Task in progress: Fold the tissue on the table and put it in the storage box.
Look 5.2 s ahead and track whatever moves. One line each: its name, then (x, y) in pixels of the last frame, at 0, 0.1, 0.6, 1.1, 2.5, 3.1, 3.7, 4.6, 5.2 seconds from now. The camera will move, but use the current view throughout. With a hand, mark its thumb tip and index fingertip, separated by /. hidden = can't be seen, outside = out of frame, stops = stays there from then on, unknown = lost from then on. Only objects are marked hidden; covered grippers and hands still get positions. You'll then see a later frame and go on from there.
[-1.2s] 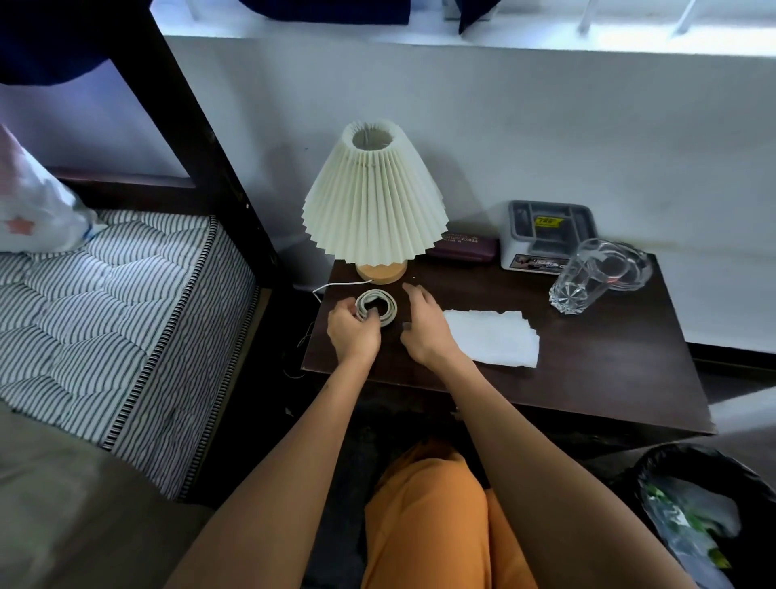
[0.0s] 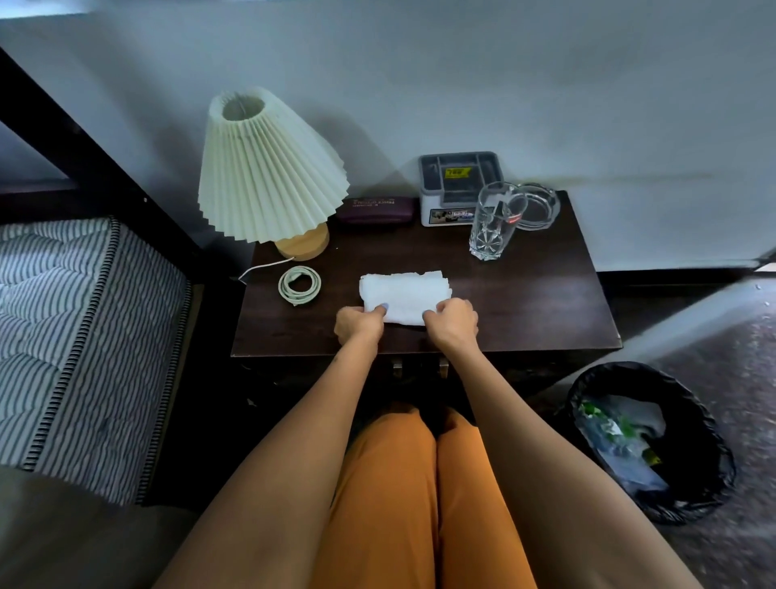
white paper tissue: (405, 296) (406, 299) (395, 289) (389, 298) (375, 287) (402, 277) (473, 171) (495, 151) (485, 158)
left hand: (384, 305)/(368, 313) (379, 307)/(369, 311) (386, 303)/(373, 290) (377, 316)/(368, 296) (371, 295)/(368, 312) (346, 264)/(411, 295) (444, 142)/(463, 174) (472, 121)/(462, 154) (472, 136)/(471, 152)
right hand: (431, 317)/(439, 325) (435, 318)/(433, 332) (438, 308)/(441, 291) (397, 303)/(403, 313) (384, 321)/(390, 338) (403, 310)/(395, 320) (494, 195)/(486, 187) (500, 161)/(502, 169) (486, 166)/(490, 178)

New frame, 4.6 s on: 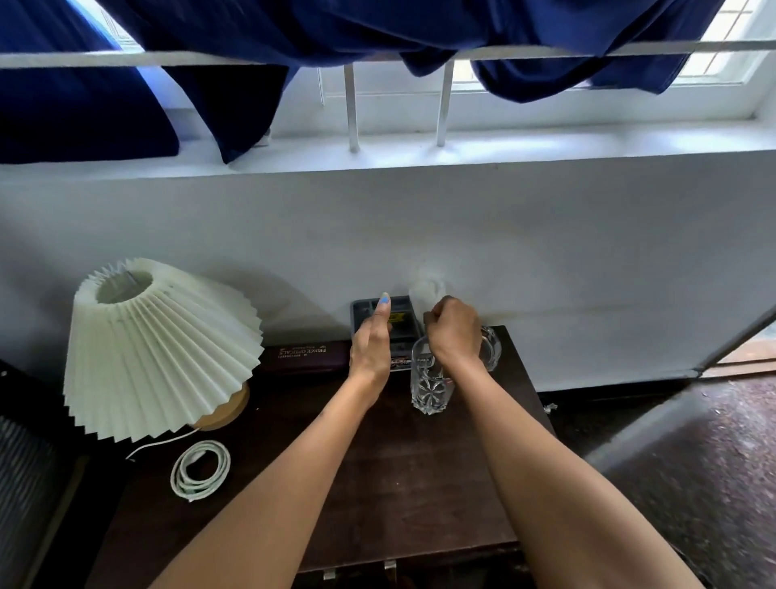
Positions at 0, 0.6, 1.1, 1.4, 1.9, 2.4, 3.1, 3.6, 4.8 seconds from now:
white paper tissue: (427, 298) (419, 302) (420, 306) (420, 308) (422, 316) stops
clear drinking glass: (432, 378) (432, 378) (432, 378) (432, 378) (432, 378) (437, 370) (451, 413) (489, 328) (479, 316)
left hand: (390, 289)/(391, 307) (396, 296)/(400, 303) (393, 296)/(397, 306) (395, 293)/(396, 303) (395, 355)/(393, 343) (413, 355)/(409, 346) (427, 383)/(446, 414) (464, 277)/(486, 312) (453, 265)/(462, 297)
right hand: (431, 311)/(435, 318) (418, 315)/(424, 325) (417, 308)/(430, 316) (415, 307)/(433, 310) (483, 345)/(475, 340) (418, 383)/(449, 350) (414, 434)/(466, 381) (464, 337)/(506, 306) (459, 320)/(492, 303)

